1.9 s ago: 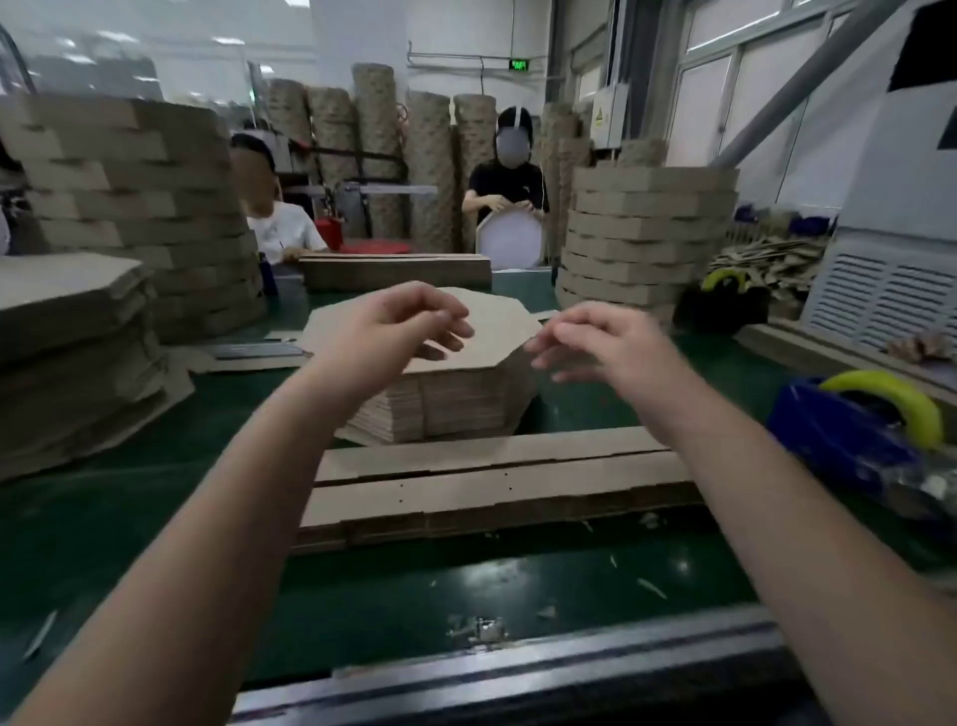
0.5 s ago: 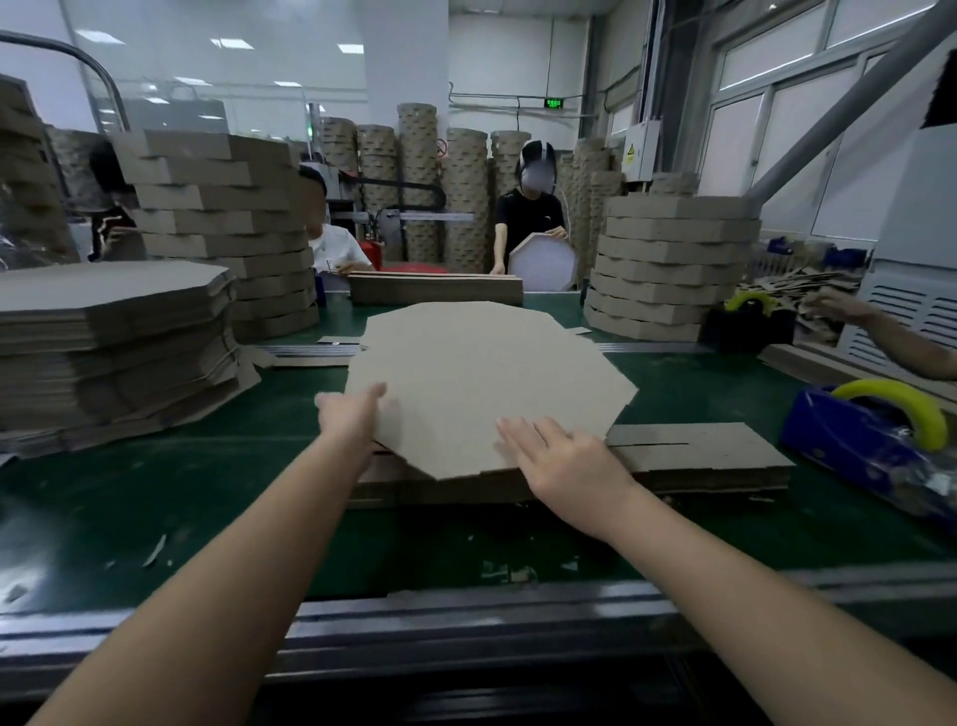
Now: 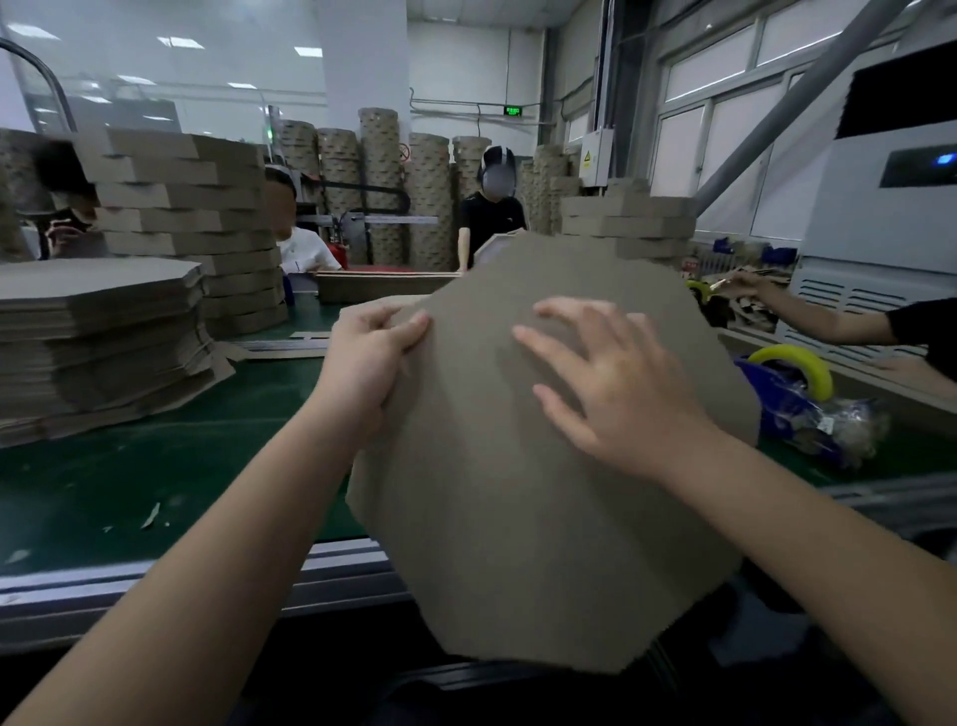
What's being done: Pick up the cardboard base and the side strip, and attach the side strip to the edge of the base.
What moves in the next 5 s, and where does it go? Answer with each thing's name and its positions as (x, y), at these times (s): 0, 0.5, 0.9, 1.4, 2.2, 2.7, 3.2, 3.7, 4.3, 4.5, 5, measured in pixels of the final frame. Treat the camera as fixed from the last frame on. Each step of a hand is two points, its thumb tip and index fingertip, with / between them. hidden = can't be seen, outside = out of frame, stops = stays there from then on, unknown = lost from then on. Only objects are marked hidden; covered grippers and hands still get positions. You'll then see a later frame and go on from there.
octagonal cardboard base: (538, 457) (519, 618) (528, 593) (506, 590) (513, 596) (513, 596) (513, 596) (517, 612) (558, 593) stops
long cardboard side strip: (597, 408) (597, 408) (597, 408) (479, 427) (512, 365) (658, 365) (634, 430) (572, 439) (588, 450) (586, 452) (576, 461)
left hand: (428, 315)/(434, 306) (515, 456)/(516, 462) (522, 420)/(520, 451) (447, 443)/(430, 419) (482, 396)/(475, 344) (603, 402)/(585, 345) (616, 452)/(613, 405) (516, 472)/(494, 410) (533, 489)/(511, 407) (533, 491)/(516, 407) (539, 490)/(544, 431)
right hand: (542, 383)/(531, 323) (555, 465)/(555, 462) (558, 448)/(552, 441) (544, 437)/(539, 447) (555, 367)/(555, 331) (760, 361)/(760, 305) (666, 513)/(665, 432) (625, 456)/(617, 427) (646, 464)/(624, 427) (643, 466)/(620, 430) (625, 491)/(599, 439)

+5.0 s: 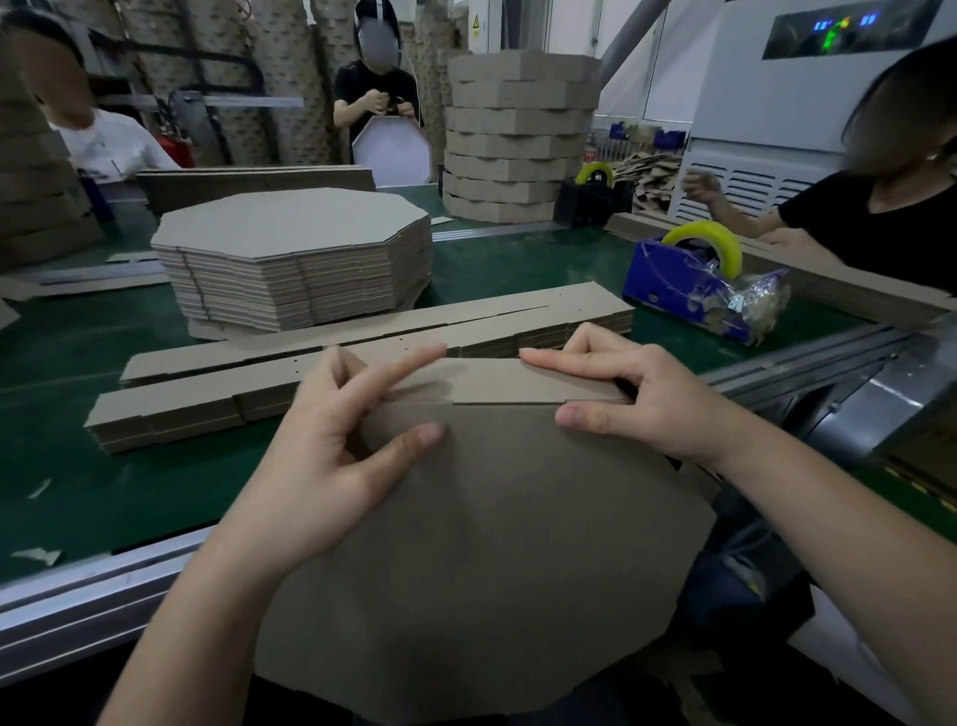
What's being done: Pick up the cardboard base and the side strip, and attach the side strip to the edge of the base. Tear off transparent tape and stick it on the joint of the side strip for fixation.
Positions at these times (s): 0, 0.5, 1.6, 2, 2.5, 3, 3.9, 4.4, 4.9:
octagonal cardboard base: (481, 557) (501, 568) (520, 502) (529, 506) (523, 508) (517, 504) (527, 516) (501, 532) (500, 537)
long cardboard side strip: (493, 382) (569, 391) (584, 369) (599, 368) (590, 368) (582, 368) (594, 370) (589, 376) (589, 378)
blue tape dispenser with yellow roll: (701, 286) (701, 286) (698, 285) (686, 297) stops
piece of transparent tape: hidden hidden hidden hidden hidden (723, 300) (645, 358) (553, 394) (557, 404)
left hand: (449, 432)/(447, 352) (553, 400)/(569, 372) (547, 388)/(575, 374) (562, 382)/(593, 370) (550, 387)/(584, 368) (541, 387)/(576, 369) (559, 383)/(568, 380) (542, 400)/(565, 383) (544, 399)/(573, 392)
right hand: (556, 414)/(520, 352) (558, 414)/(529, 353) (733, 300)/(785, 285) (696, 309)/(753, 292) (701, 289)/(712, 301) (724, 289)/(731, 292) (639, 355)/(639, 360) (548, 391)/(542, 415) (545, 421)/(538, 437)

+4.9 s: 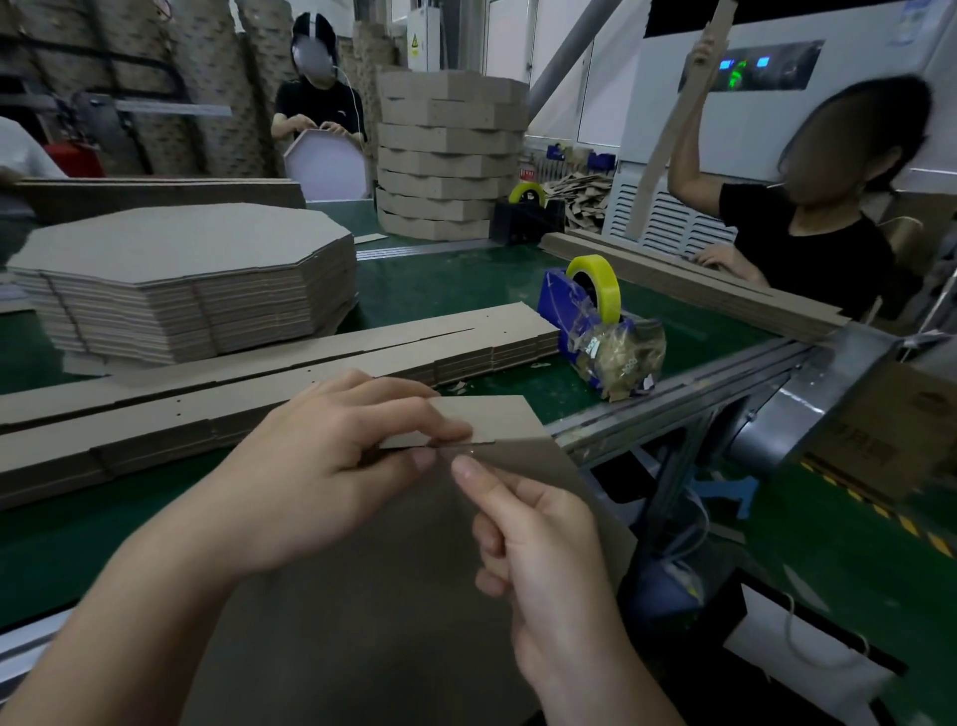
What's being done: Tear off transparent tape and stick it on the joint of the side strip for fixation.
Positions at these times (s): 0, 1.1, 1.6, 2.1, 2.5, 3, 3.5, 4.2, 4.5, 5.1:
octagonal cardboard base: (396, 606) (422, 642) (448, 646) (449, 682) (444, 682) (436, 625) (431, 586) (423, 561) (429, 553) (436, 549)
long cardboard side strip: (490, 419) (491, 441) (517, 454) (454, 496) (503, 494) (505, 440) (502, 424) (495, 413) (500, 413) (506, 411)
piece of transparent tape: hidden hidden hidden hidden hidden hidden hidden hidden (625, 317) (649, 338)
left hand: (438, 448)/(477, 433) (530, 478)/(528, 412) (462, 524)/(466, 434) (345, 601)/(369, 482) (490, 535)/(504, 488) (454, 477)/(474, 432) (448, 449)/(473, 425) (441, 441)/(465, 417) (443, 440)/(466, 416) (450, 439)/(471, 413)
right hand: (452, 464)/(443, 484) (526, 407)/(489, 407) (580, 431)/(555, 443) (531, 460)/(509, 457) (509, 433)/(484, 442) (549, 398)/(525, 435) (554, 391)/(514, 403) (631, 314)/(627, 326) (633, 317)/(628, 316) (662, 343)/(671, 345)

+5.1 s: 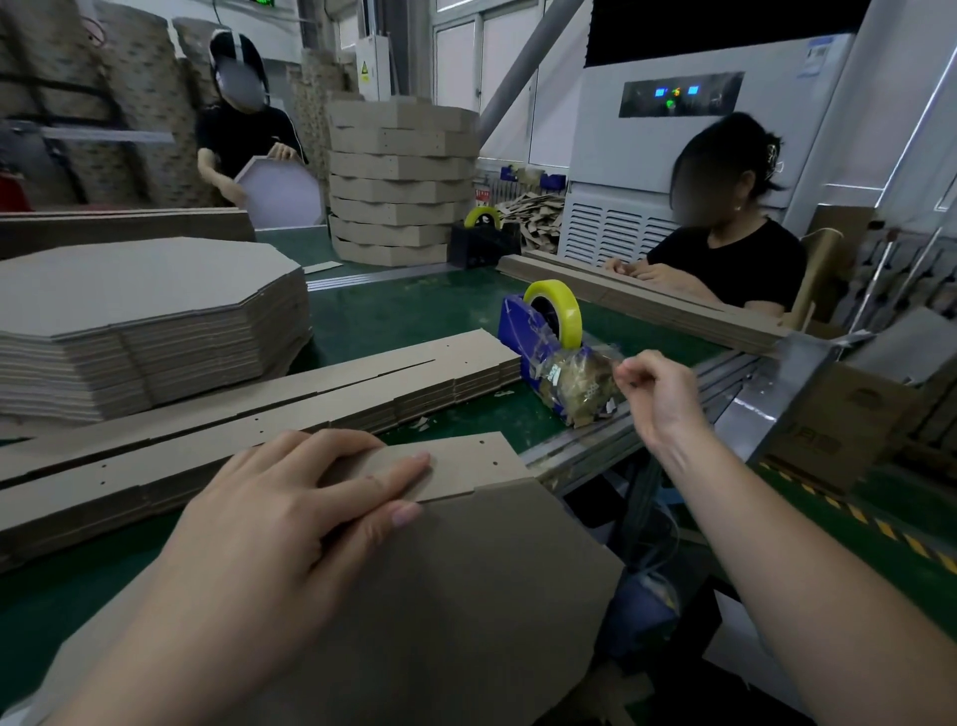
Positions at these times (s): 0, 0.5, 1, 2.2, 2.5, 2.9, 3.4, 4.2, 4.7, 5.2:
octagonal cardboard base: (396, 629) (394, 650) (365, 677) (360, 697) (376, 691) (428, 707) (450, 721) (452, 713) (444, 674) (440, 667)
long cardboard side strip: (467, 464) (471, 468) (463, 469) (454, 480) (447, 482) (483, 509) (502, 513) (525, 526) (511, 520) (505, 511)
piece of transparent tape: (609, 364) (584, 386) (420, 502) (425, 552) hidden hidden hidden hidden hidden hidden
left hand: (407, 503)/(430, 466) (414, 506)/(444, 467) (399, 514)/(424, 492) (430, 524)/(412, 526) (389, 606)/(405, 493) (480, 586)/(486, 505) (454, 660)/(470, 488) (505, 558)/(502, 539) (476, 545)/(484, 529) (468, 539)/(474, 521)
right hand: (621, 367)/(630, 371) (581, 382)/(584, 384) (430, 506)/(406, 522) (415, 577)/(421, 639) (494, 487)/(488, 433) (504, 466)/(476, 546) (563, 475)/(536, 481) (529, 467)/(495, 486) (591, 330)/(590, 352) (628, 357)/(640, 360)

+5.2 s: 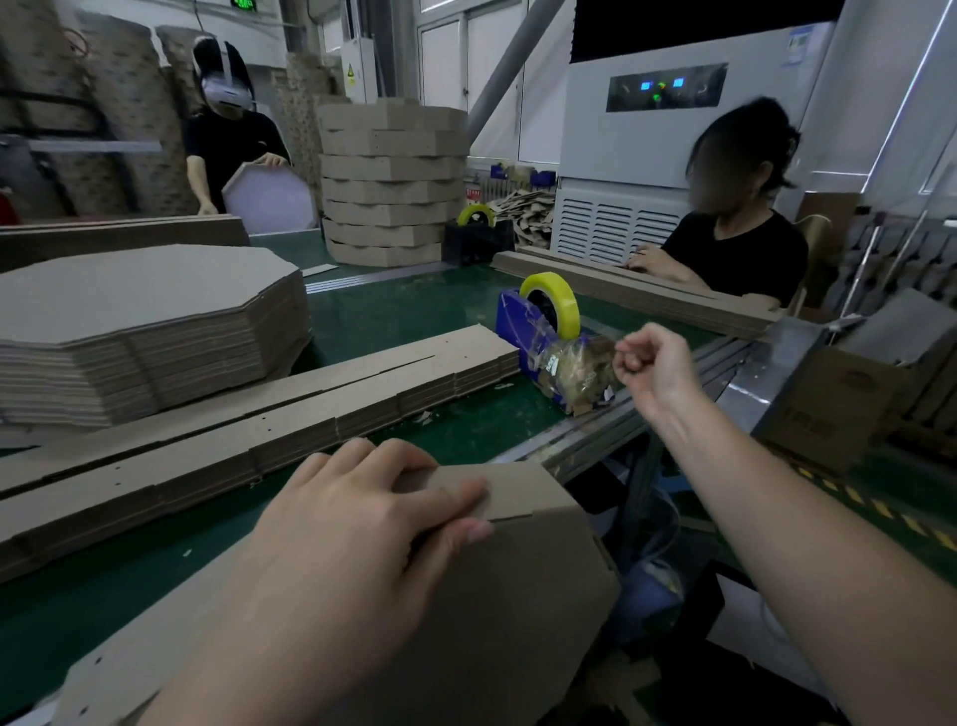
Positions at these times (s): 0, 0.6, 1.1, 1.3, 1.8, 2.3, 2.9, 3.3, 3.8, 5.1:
octagonal cardboard base: (456, 636) (452, 655) (431, 695) (430, 700) (426, 708) (406, 720) outside (501, 680) (452, 688) (446, 644)
long cardboard side strip: (511, 489) (522, 492) (514, 493) (513, 495) (515, 505) (506, 500) (528, 525) (541, 478) (503, 507) (502, 487)
piece of transparent tape: (609, 356) (582, 374) (505, 508) (493, 525) (485, 549) (472, 553) hidden hidden hidden hidden
left hand: (478, 515)/(482, 502) (498, 525)/(486, 505) (463, 568)/(471, 515) (465, 570)/(471, 511) (478, 569)/(508, 518) (489, 525)/(454, 540) (553, 557)/(542, 444) (514, 606)/(508, 485) (497, 566)/(486, 518) (461, 525)/(477, 500)
right hand: (623, 345)/(635, 346) (590, 365)/(581, 365) (512, 523)/(473, 531) (504, 531)/(469, 553) (493, 554)/(460, 583) (468, 564)/(451, 626) (605, 548)/(552, 508) (645, 463)/(604, 465) (525, 483)/(515, 457) (580, 333)/(592, 340)

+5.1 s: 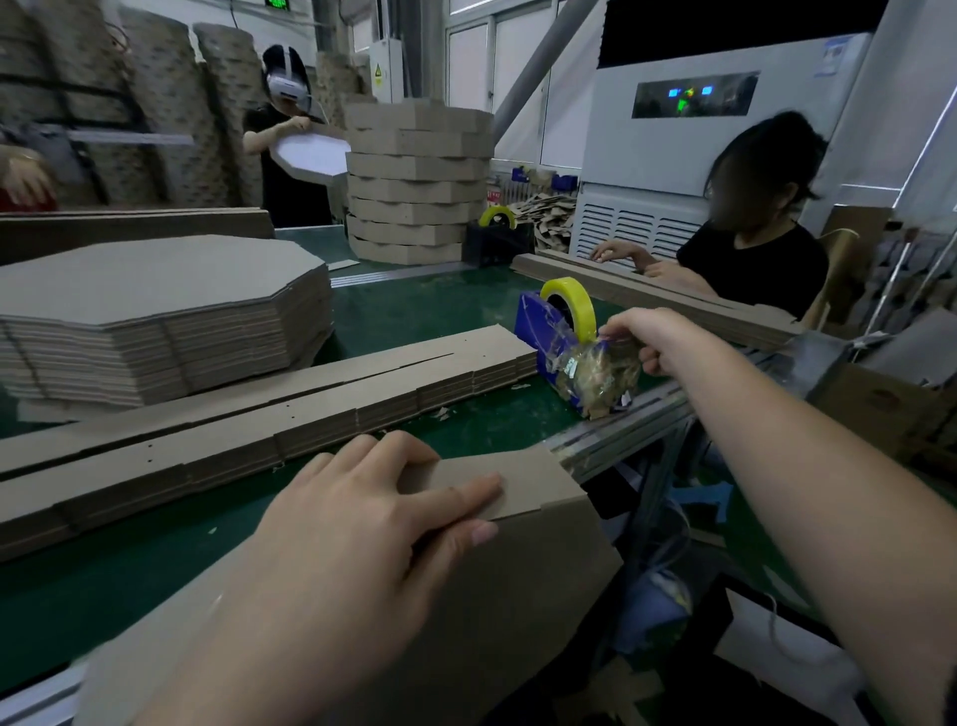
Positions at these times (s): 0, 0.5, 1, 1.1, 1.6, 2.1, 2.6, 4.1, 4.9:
octagonal cardboard base: (464, 629) (463, 618) (462, 613) (462, 613) (458, 616) (460, 620) (462, 621) (451, 659) (426, 677)
piece of transparent tape: hidden hidden (601, 327) (599, 329) (600, 327) (622, 339) (627, 378) (513, 495) (481, 542)
left hand: (483, 514)/(497, 492) (484, 519)/(495, 493) (483, 518)/(497, 494) (483, 517)/(498, 492) (483, 520)/(498, 498) (486, 512)/(496, 492) (490, 508)/(498, 491) (488, 528)/(477, 509) (484, 514)/(461, 517)
right hand: (599, 337)/(612, 344) (602, 343)/(626, 347) (605, 326)/(617, 328) (605, 328)/(614, 332) (607, 333)/(617, 339) (625, 330)/(623, 329) (633, 374)/(637, 382) (515, 513)/(505, 546) (468, 575)/(463, 606)

